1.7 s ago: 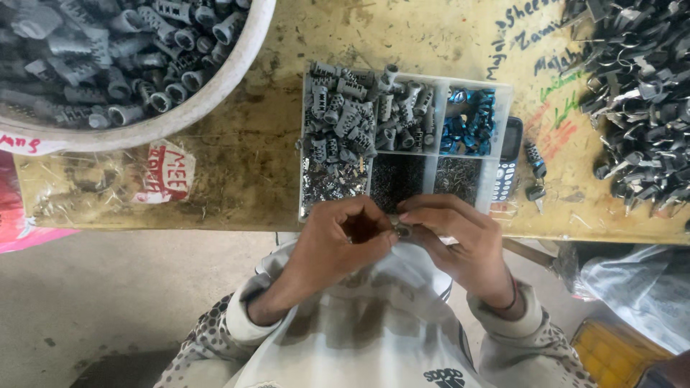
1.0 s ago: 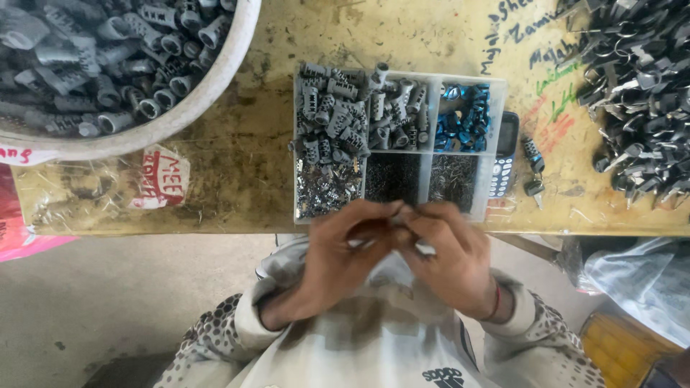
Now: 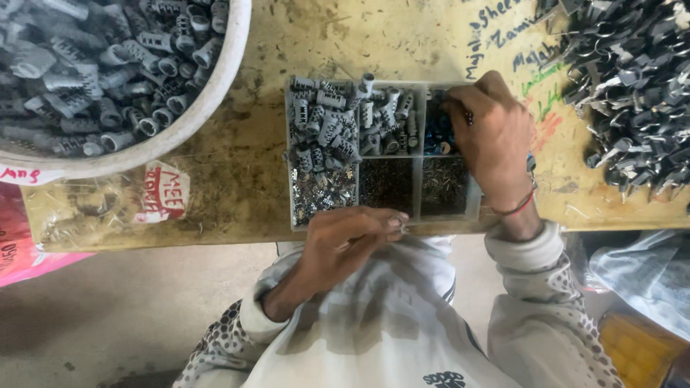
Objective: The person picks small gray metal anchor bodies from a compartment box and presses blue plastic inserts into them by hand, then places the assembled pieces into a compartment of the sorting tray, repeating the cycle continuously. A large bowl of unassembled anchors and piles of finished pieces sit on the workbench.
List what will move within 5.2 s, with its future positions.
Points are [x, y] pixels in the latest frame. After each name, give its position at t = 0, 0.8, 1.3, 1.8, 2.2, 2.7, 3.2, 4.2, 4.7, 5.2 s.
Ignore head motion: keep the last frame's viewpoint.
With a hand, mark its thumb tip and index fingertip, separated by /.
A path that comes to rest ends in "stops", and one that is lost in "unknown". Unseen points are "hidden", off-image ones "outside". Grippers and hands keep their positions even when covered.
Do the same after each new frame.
gray slotted metal cylinder: [401, 226] [403, 226] [402, 222] [403, 250] [407, 239] [399, 237] [464, 255] hidden hidden hidden
round blue cap: hidden [425, 223] [408, 218] [408, 253] [413, 241] [401, 238] hidden hidden hidden hidden
keys on a ring with blue-capped cylinder: [530, 164] [530, 164] [530, 164] [530, 164] [542, 177] [416, 204] [459, 249] hidden hidden hidden
left hand: [386, 233]/[389, 231] [393, 238]/[398, 228] [387, 245]/[394, 232] [403, 262]/[405, 235] [407, 247]/[412, 225] [395, 248]/[392, 228] [401, 276]/[407, 269] [243, 230]/[235, 229] [266, 197]/[257, 186] [316, 197]/[317, 182]
right hand: [452, 104]/[455, 96] [438, 228]/[428, 211] [417, 226]/[421, 217] [433, 240]/[421, 220] [534, 190]/[548, 179] [417, 244]/[434, 224] [452, 270]/[429, 221] [496, 213]/[497, 217] [495, 179]/[489, 173] [386, 198]/[382, 173]

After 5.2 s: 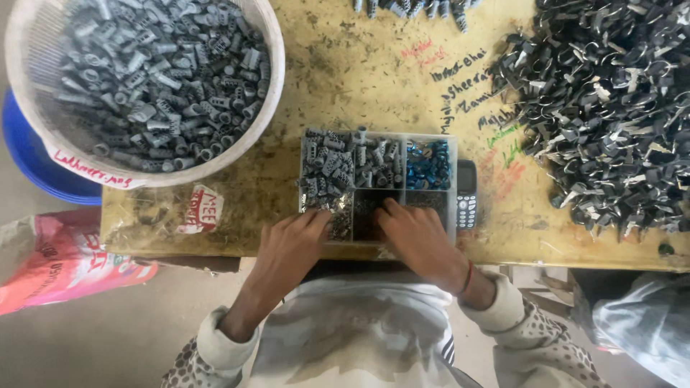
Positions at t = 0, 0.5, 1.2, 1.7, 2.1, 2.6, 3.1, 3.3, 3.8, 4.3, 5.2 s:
gray slotted metal cylinder: hidden hidden hidden [394, 246] [395, 250] [393, 249] [380, 240] [380, 242] [388, 254] [392, 268] [390, 272]
left hand: [324, 231]/[326, 219] [325, 240]/[319, 234] [360, 252]/[364, 233] [384, 249]/[388, 235] [384, 255]/[392, 242] [385, 260]/[385, 241] [378, 241]/[381, 233] [382, 238]/[385, 233] [387, 251]/[390, 242] [385, 270]/[391, 260] [385, 278]/[389, 268]
right hand: [385, 236]/[382, 215] [384, 238]/[385, 226] [397, 238]/[389, 231] [401, 238]/[382, 237] [402, 248]/[387, 243] [400, 261]/[402, 248] [433, 228]/[434, 219] [439, 225]/[437, 217] [415, 266]/[415, 256] [400, 278]/[405, 267] [398, 282]/[406, 266]

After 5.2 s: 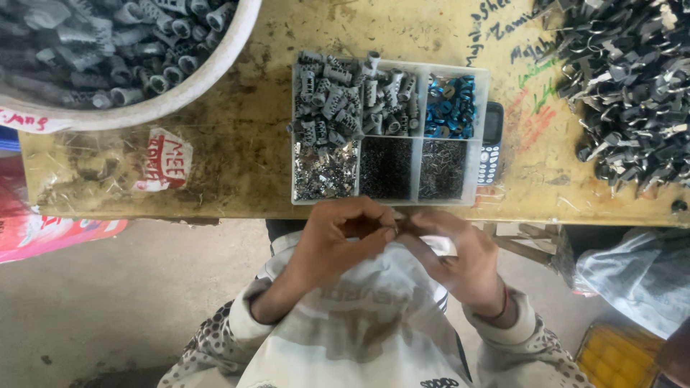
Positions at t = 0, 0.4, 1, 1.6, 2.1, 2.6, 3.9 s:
gray slotted metal cylinder: [394, 230] [379, 238] [392, 213] [386, 223] [388, 215] [397, 217] [376, 197]
round blue cap: hidden hidden hidden hidden hidden [461, 118] [387, 197]
left hand: [388, 236]/[392, 224] [377, 241]/[378, 238] [383, 230]/[382, 225] [379, 228]/[374, 226] [386, 229]/[386, 209] [389, 237]/[393, 229] [383, 202]/[384, 184]
right hand: [402, 240]/[412, 223] [395, 185]/[396, 164] [408, 228]/[405, 205] [412, 221]/[394, 212] [404, 214]/[406, 196] [468, 116]/[465, 109] [617, 65]/[627, 63]

